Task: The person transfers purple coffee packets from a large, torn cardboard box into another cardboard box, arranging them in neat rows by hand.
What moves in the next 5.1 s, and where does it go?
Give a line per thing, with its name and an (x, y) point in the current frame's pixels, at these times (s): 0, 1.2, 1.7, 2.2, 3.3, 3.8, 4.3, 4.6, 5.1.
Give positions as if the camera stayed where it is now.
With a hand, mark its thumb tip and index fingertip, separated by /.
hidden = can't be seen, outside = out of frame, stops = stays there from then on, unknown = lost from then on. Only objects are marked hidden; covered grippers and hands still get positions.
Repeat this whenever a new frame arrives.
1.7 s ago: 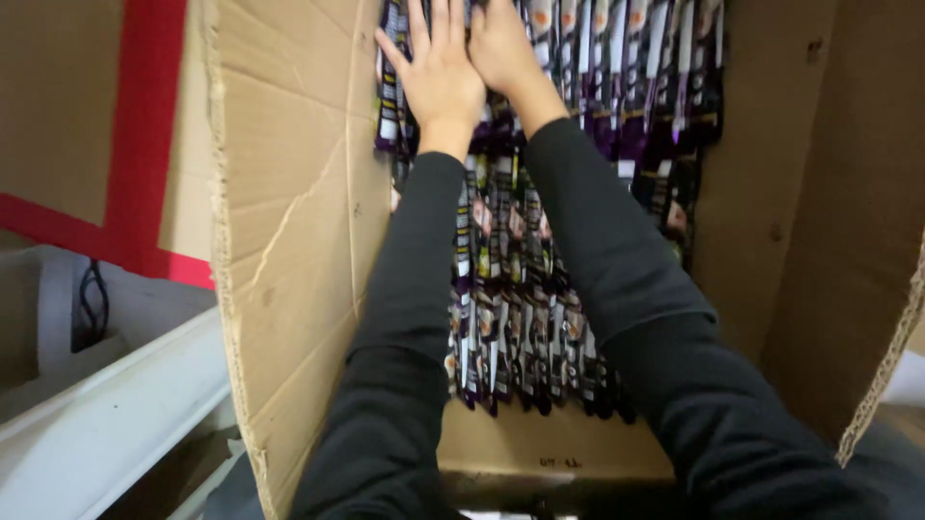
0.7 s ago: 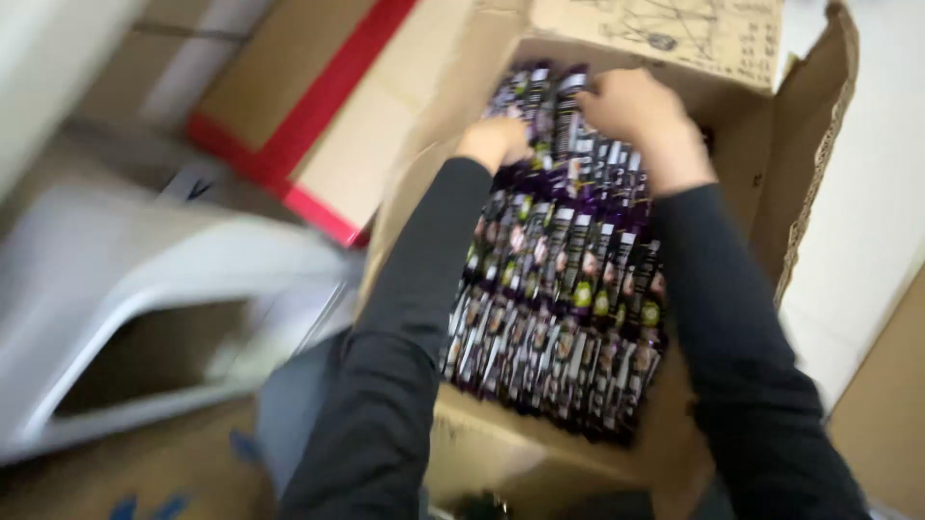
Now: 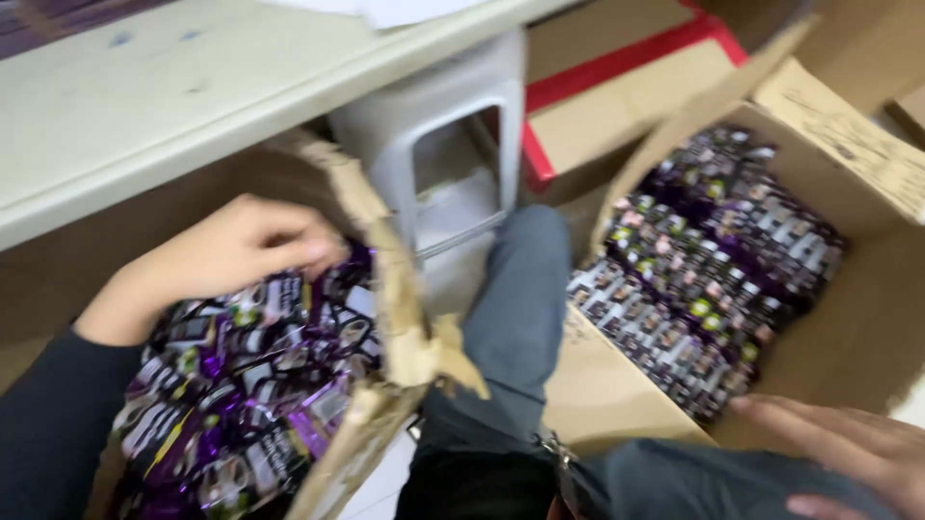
purple coffee packet: hidden hidden hidden hidden (611, 259) (725, 227) (697, 263) (721, 244) (741, 280)
purple coffee packet: hidden hidden hidden hidden hidden (729, 297) (740, 277) (812, 289) (747, 293)
left hand: (330, 262)/(344, 264) (376, 386)/(385, 369) (353, 416)/(351, 401) (343, 428)/(349, 426) (582, 117)/(570, 181) (697, 167)/(703, 199) (685, 250)/(710, 275) (692, 217)/(727, 246) (747, 280)/(748, 237)
right hand: (798, 495)/(756, 401) outside/(881, 412) unknown

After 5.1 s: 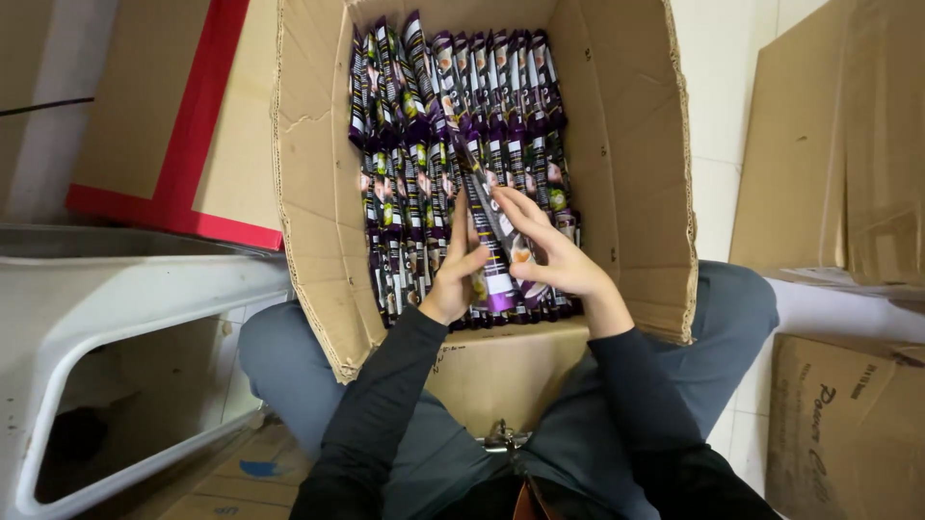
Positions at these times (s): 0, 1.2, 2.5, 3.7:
purple coffee packet: (486, 243) (440, 203) (525, 86) (401, 49)
purple coffee packet: (509, 228) (534, 184) (530, 169) (475, 142)
left hand: (485, 251)/(466, 188) (398, 215)/(451, 192) (492, 106)/(495, 79) (417, 53)/(405, 31)
right hand: (512, 275)/(498, 197) (564, 221)/(550, 206) (530, 108)/(540, 107) (419, 96)/(434, 36)

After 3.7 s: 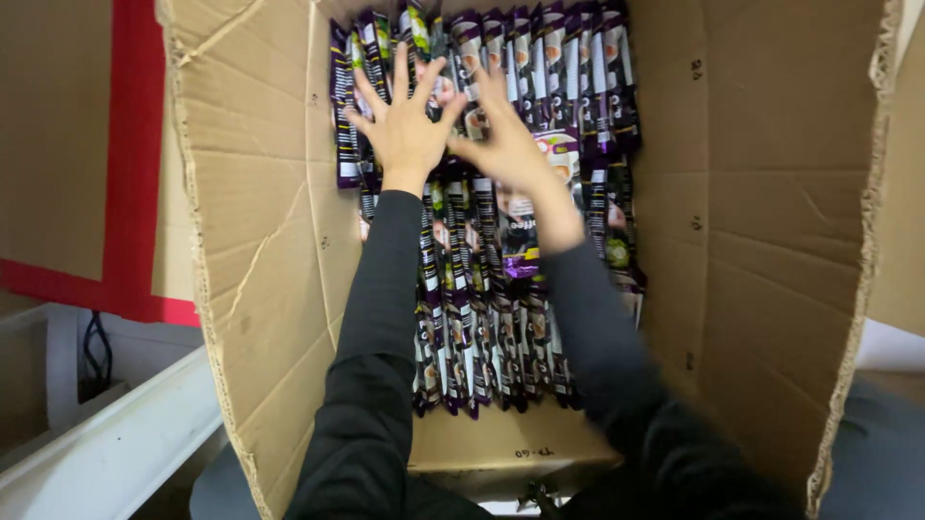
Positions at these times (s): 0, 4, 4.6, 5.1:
purple coffee packet: hidden outside outside (487, 346)
purple coffee packet: hidden outside (763, 413) (524, 317)
left hand: (460, 94)/(445, 60) outside outside (475, 304)/(491, 297)
right hand: (458, 146)/(485, 70) outside (558, 387)/(543, 327) (520, 370)/(532, 306)

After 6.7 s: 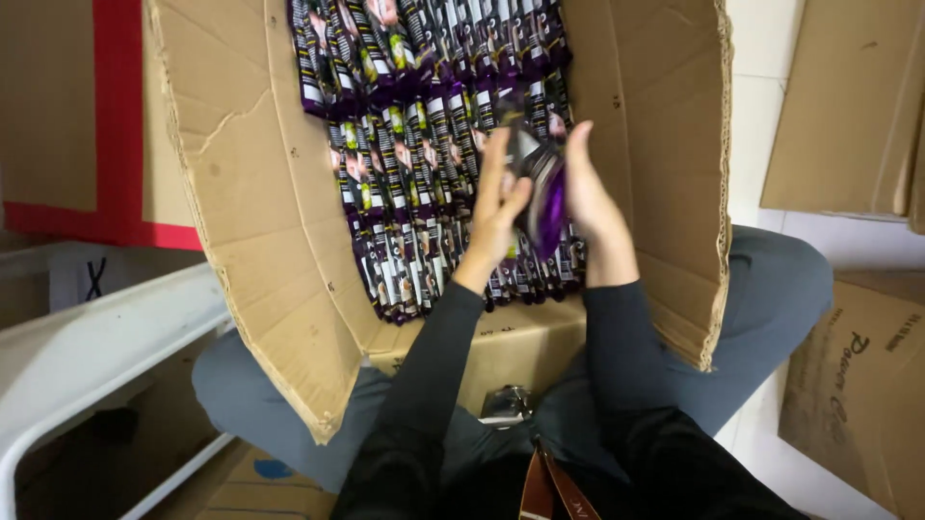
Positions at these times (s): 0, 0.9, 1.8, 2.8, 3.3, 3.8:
purple coffee packet: (516, 162) outside outside stops
purple coffee packet: (546, 195) (616, 80) (591, 36) outside outside outside
left hand: (521, 174)/(499, 124) outside outside outside outside outside
right hand: (587, 127)/(523, 136) outside (554, 66)/(599, 18) outside outside outside

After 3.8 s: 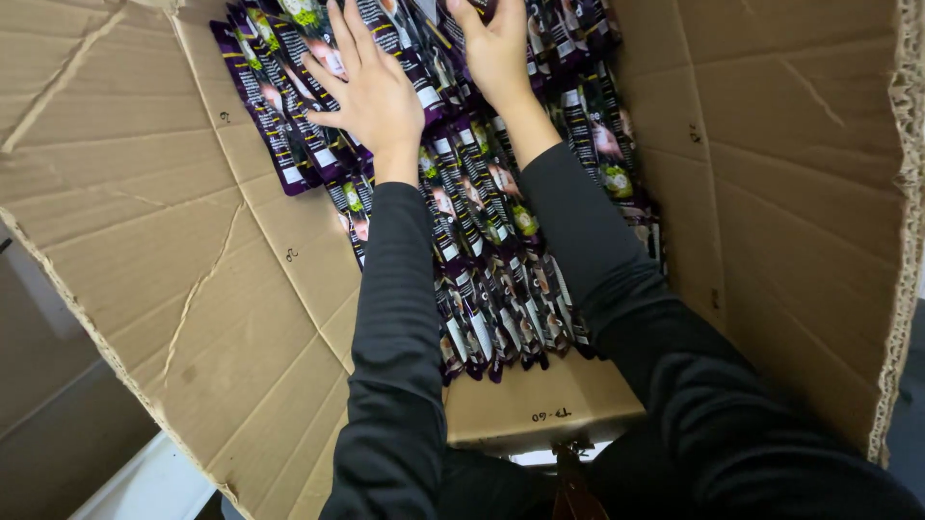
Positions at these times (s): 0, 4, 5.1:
purple coffee packet: hidden outside (675, 424)
left hand: (379, 50)/outside outside (642, 399)/(645, 360)

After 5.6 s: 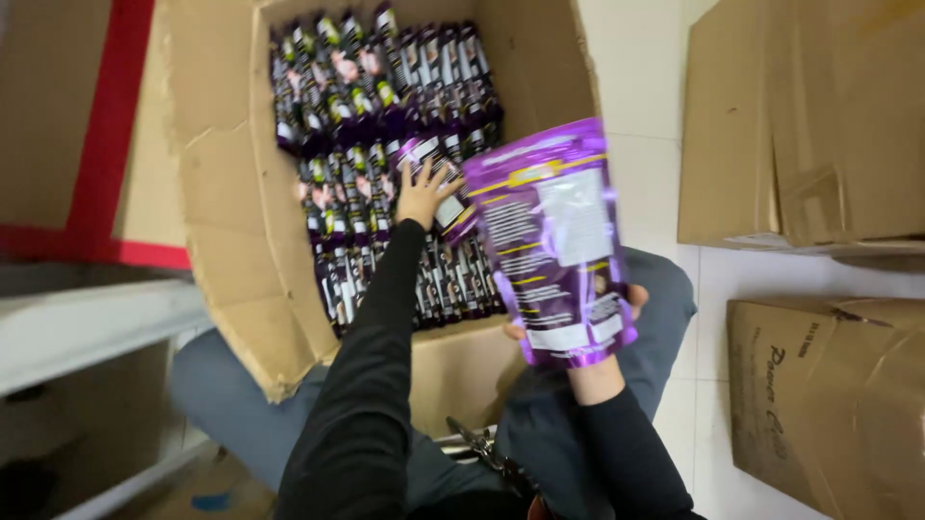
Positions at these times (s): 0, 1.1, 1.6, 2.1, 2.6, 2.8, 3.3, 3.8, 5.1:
purple coffee packet: (438, 188) (402, 172) (440, 213) (414, 197) (471, 194) (504, 168) (497, 74) (458, 71) (436, 75)
purple coffee packet: (554, 246) (534, 126) (476, 206) (480, 186) (505, 183) (522, 157) (555, 174) (590, 192) (558, 166)
left hand: (436, 191)/(462, 175) (376, 191)/(353, 148) (444, 208)/(435, 175) (367, 191)/(426, 167) (456, 172)/(454, 141) (471, 155)/(496, 125) (453, 84)/(443, 52) (441, 74)/(431, 36) (443, 94)/(423, 42)
right hand: (658, 288)/(564, 217) (564, 163)/(522, 144) (474, 228)/(462, 154) (480, 213)/(492, 131) (508, 137)/(478, 150) (513, 142)/(531, 171) (499, 95)/(520, 44) (457, 77)/(471, 30) (537, 179)/(568, 155)

